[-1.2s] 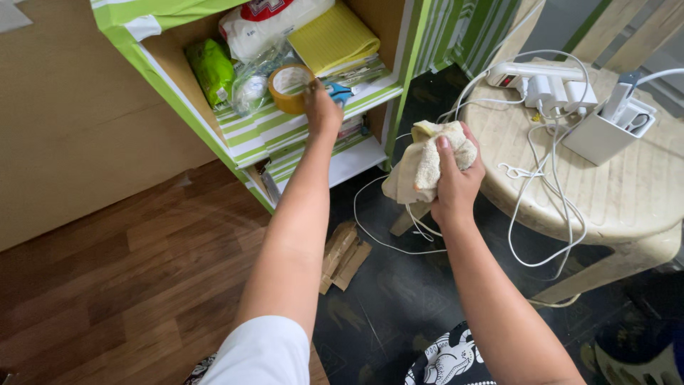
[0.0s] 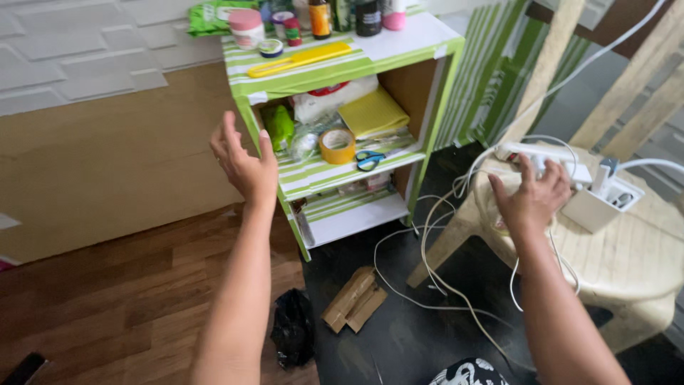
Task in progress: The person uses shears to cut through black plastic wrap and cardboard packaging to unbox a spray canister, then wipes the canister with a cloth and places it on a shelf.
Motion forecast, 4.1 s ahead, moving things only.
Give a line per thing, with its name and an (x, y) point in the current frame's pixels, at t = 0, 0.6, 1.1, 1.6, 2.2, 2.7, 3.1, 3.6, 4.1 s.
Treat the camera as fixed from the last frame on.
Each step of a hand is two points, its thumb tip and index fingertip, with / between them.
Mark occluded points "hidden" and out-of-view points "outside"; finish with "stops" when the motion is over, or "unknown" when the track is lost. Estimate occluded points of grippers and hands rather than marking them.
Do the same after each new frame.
cream cleaning cloth: (507, 195) hidden hidden hidden (518, 207) stops
green and white striped shelf unit: (342, 139) (347, 141) (349, 147) (349, 142) (356, 151) stops
left hand: (268, 134)/(236, 115) (258, 146)/(246, 140) (257, 146)/(237, 134) (257, 142)/(245, 138) (336, 169)/(274, 117) (364, 182)/(334, 92) (375, 162)/(355, 97) (369, 156)/(348, 102) (369, 155)/(354, 105)
right hand: (495, 181)/(516, 159) (434, 81)/(451, 65) (447, 80)/(453, 79) (443, 96)/(448, 89) (398, 170)/(406, 128) (384, 169)/(385, 87) (380, 165)/(400, 78) (388, 148)/(429, 66) (405, 142)/(460, 65)

